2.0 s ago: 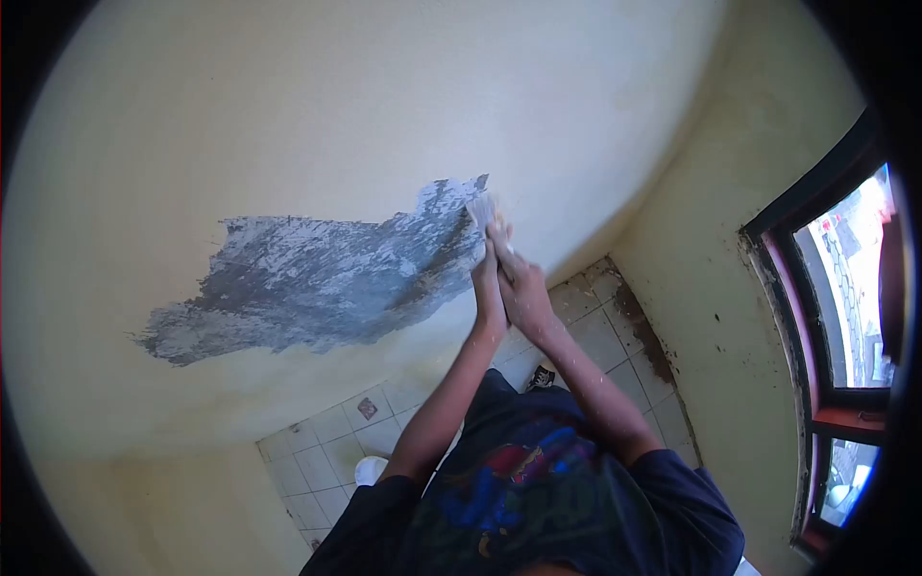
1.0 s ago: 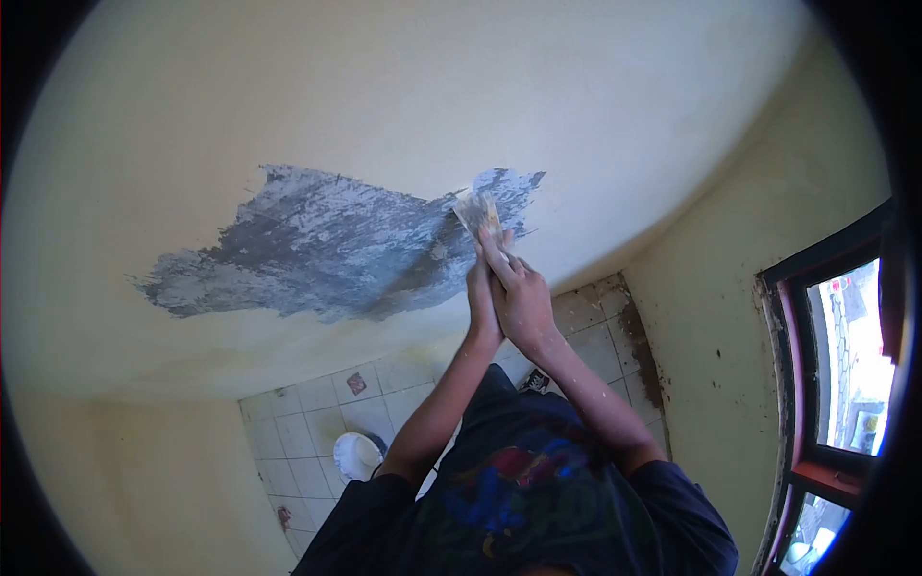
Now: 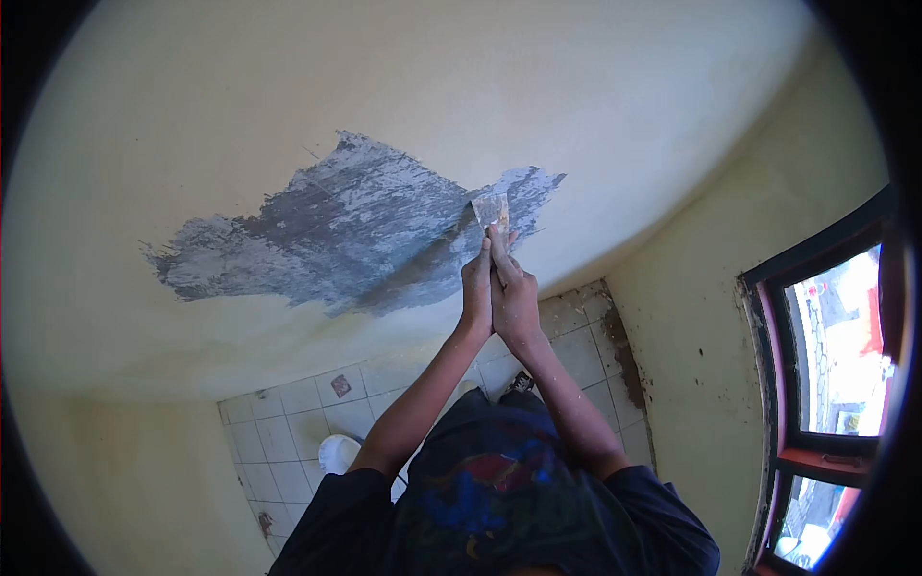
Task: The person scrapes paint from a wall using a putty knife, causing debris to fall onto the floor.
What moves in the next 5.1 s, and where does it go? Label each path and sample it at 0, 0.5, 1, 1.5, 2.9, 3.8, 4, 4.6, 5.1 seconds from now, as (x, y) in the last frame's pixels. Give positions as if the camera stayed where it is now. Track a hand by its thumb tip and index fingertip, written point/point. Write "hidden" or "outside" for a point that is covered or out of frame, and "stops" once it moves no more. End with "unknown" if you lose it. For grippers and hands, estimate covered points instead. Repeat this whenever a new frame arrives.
metal putty knife: (493, 220) (484, 226) (478, 192) (502, 211) (516, 189) (533, 183) (520, 177) (512, 187) (500, 191)
left hand: (485, 241)/(509, 237) (473, 244)/(500, 235) (462, 214)/(498, 204) (493, 234)/(530, 229) (511, 198)/(540, 202) (530, 189)/(561, 194) (514, 185)/(547, 189) (509, 194)/(545, 201) (496, 203)/(522, 221)
right hand: (493, 268)/(493, 227) (486, 266)/(483, 226) (482, 249)/(482, 199) (508, 266)/(503, 222) (542, 231)/(534, 186) (562, 224)/(553, 180) (556, 224)/(543, 179) (546, 234)/(533, 187) (525, 236)/(521, 195)

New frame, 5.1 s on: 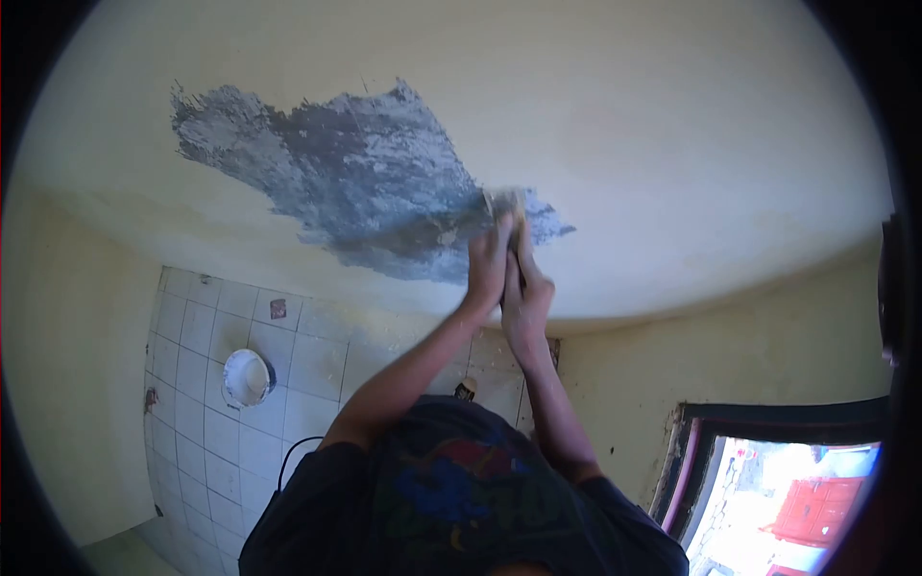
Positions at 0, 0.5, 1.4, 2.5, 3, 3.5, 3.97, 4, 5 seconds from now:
metal putty knife: (511, 212) (514, 218) (523, 223) (513, 225) (503, 207) (504, 201) (521, 215) (517, 212) (499, 196)
left hand: (502, 221)/(516, 249) (507, 225)/(530, 253) (514, 222)/(534, 250) (502, 216)/(521, 248) (493, 201)/(516, 232) (493, 190)/(518, 226) (506, 198)/(528, 230) (507, 200)/(529, 230) (491, 203)/(520, 223)
right hand: (511, 263)/(528, 225) (516, 281)/(530, 240) (524, 280)/(536, 239) (511, 275)/(527, 234) (506, 266)/(520, 221) (505, 257)/(518, 212) (520, 262)/(535, 216) (520, 261)/(536, 215) (508, 250)/(523, 201)

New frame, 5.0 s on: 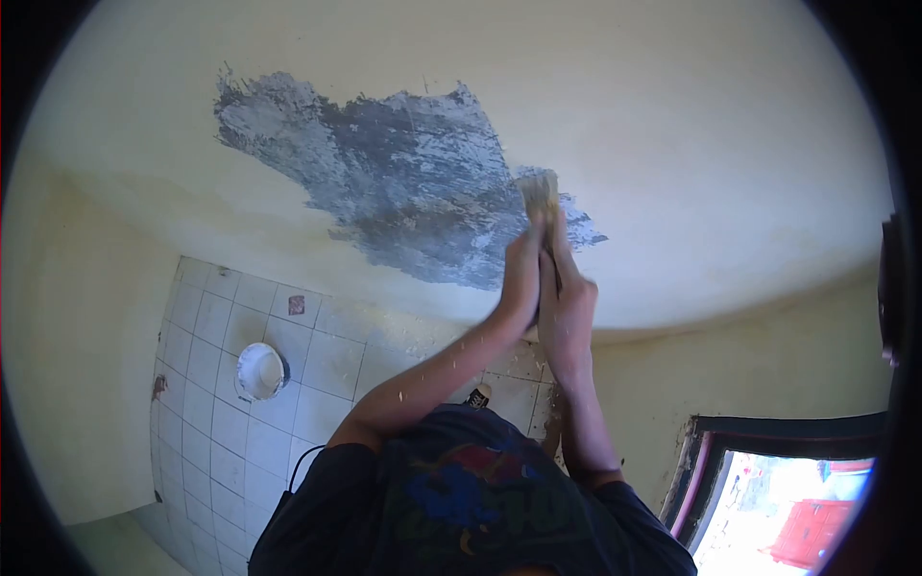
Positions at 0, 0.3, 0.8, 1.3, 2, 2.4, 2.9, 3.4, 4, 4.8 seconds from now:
metal putty knife: (543, 202) (542, 199) (538, 207) (547, 192) (549, 209) (545, 193) (541, 200) (548, 179) (552, 178) (496, 292)
left hand: (535, 208)/(560, 229) (531, 201)/(555, 228) (528, 208)/(553, 235) (540, 200)/(562, 232) (538, 209)/(559, 242) (538, 198)/(558, 233) (532, 198)/(556, 232) (538, 177)/(561, 208) (544, 176)/(565, 210) (452, 304)/(453, 310)
right hand: (550, 253)/(566, 208) (545, 255)/(558, 210) (543, 267)/(555, 219) (552, 251)/(569, 203) (554, 264)/(571, 216) (551, 252)/(569, 207) (541, 253)/(559, 204) (548, 246)/(561, 197) (550, 244)/(567, 193) (503, 314)/(503, 278)

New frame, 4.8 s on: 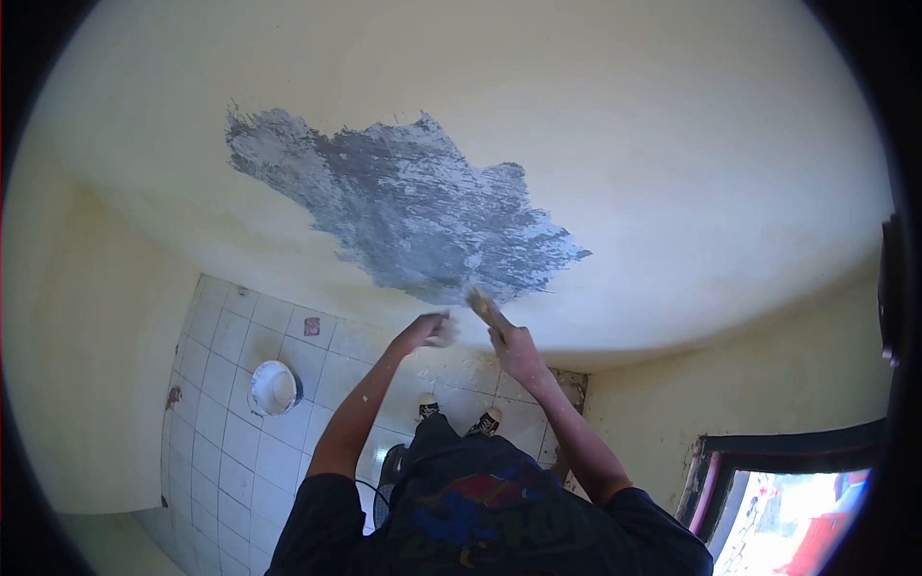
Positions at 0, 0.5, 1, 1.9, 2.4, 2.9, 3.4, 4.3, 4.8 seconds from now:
metal putty knife: (487, 310) (485, 283) (500, 225) (510, 197) (473, 140) (511, 191) (537, 191) (543, 218) (525, 195)
left hand: (451, 324)/(453, 330) (347, 310)/(346, 303) (407, 312)/(409, 310) (483, 191)/(520, 209) (458, 136)/(490, 159) (499, 190)/(538, 209) (520, 185)/(549, 219) (525, 204)/(559, 238) (505, 184)/(542, 211)
right hand: (493, 331)/(493, 296) (494, 317)/(498, 279) (505, 272)/(518, 229) (513, 250)/(530, 202) (481, 203)/(498, 145) (525, 253)/(536, 202) (539, 261)/(547, 201) (549, 267)/(558, 216) (536, 257)/(542, 208)

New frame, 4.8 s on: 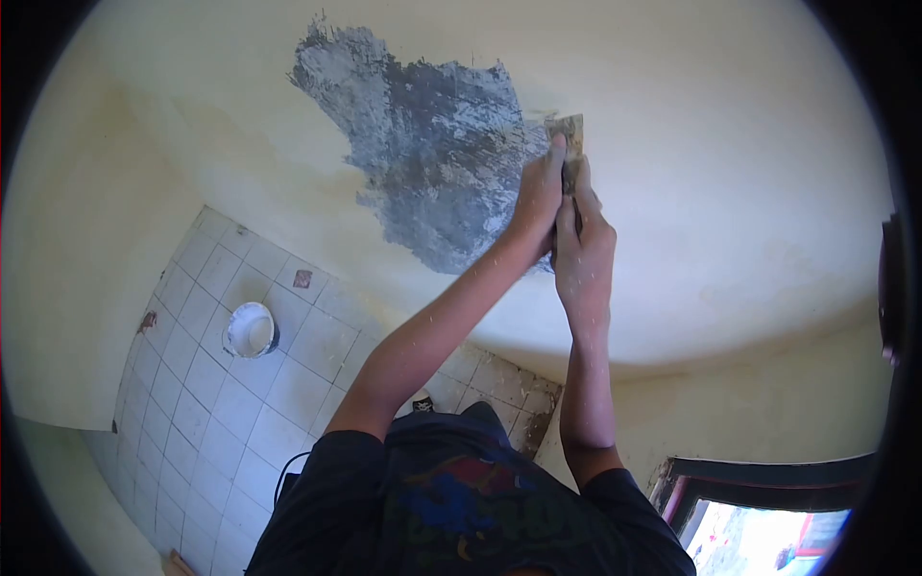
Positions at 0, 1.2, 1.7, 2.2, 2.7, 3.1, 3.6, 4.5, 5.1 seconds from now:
metal putty knife: (572, 148) (557, 144) (553, 143) (555, 132) (581, 148) (587, 165) (582, 144) (577, 144) (576, 131)
left hand: (557, 136)/(581, 170) (538, 121)/(567, 154) (533, 123)/(566, 157) (537, 122)/(570, 148) (569, 134)/(589, 172) (570, 146)/(587, 181) (566, 134)/(591, 162) (560, 120)/(584, 155) (559, 120)/(584, 154)
right hand: (573, 200)/(584, 163) (554, 183)/(561, 150) (556, 185)/(556, 151) (560, 183)/(562, 152) (588, 202)/(587, 171) (587, 223)/(584, 191) (587, 205)/(584, 164) (578, 195)/(576, 156) (580, 186)/(579, 152)

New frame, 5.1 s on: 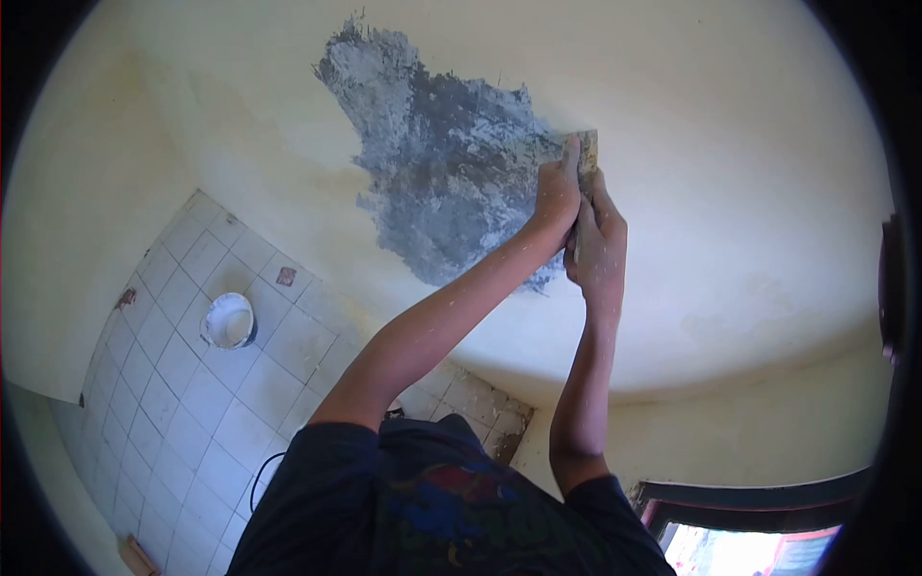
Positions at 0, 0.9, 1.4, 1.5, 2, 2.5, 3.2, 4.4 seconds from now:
metal putty knife: (586, 158) (591, 154) (573, 208) (575, 211) (583, 139) (597, 155) (593, 160) (576, 138)
left hand: (572, 147)/(590, 181) (571, 133)/(598, 167) (560, 184)/(580, 214) (568, 196)/(590, 229) (575, 141)/(597, 182) (586, 150)/(608, 193) (572, 145)/(602, 187) (550, 127)/(579, 161)
right hand: (585, 209)/(587, 178) (587, 201)/(586, 166) (576, 268)/(591, 225) (572, 267)/(588, 228) (584, 215)/(583, 181) (600, 215)/(605, 177) (588, 223)/(582, 197) (578, 202)/(572, 175)

